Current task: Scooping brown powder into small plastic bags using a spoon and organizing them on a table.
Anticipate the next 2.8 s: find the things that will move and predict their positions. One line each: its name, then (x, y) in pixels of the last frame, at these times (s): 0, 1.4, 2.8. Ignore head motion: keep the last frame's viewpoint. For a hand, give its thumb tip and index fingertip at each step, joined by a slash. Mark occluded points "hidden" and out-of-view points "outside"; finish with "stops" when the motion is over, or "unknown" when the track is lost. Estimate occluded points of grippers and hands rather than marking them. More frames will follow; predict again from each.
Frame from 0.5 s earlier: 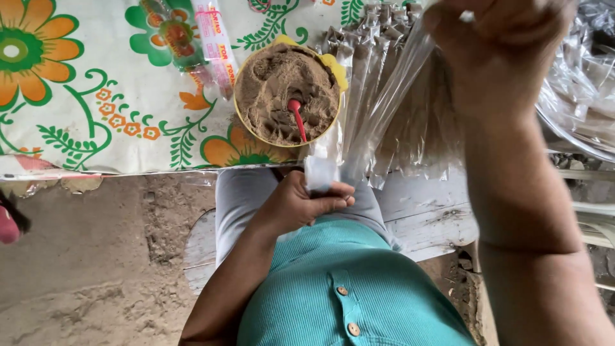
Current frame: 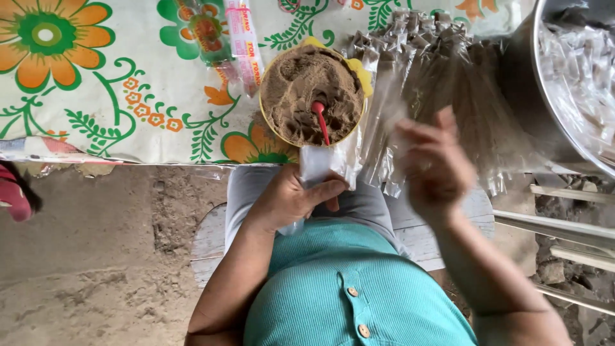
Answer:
bunch of empty clear plastic bags: (315, 167) (330, 164) (315, 178)
left hand: (344, 185)/(348, 189) (343, 181)/(347, 201) (337, 196)/(343, 195)
right hand: (415, 151)/(407, 155) (370, 165)/(373, 163) (339, 179)/(332, 164)

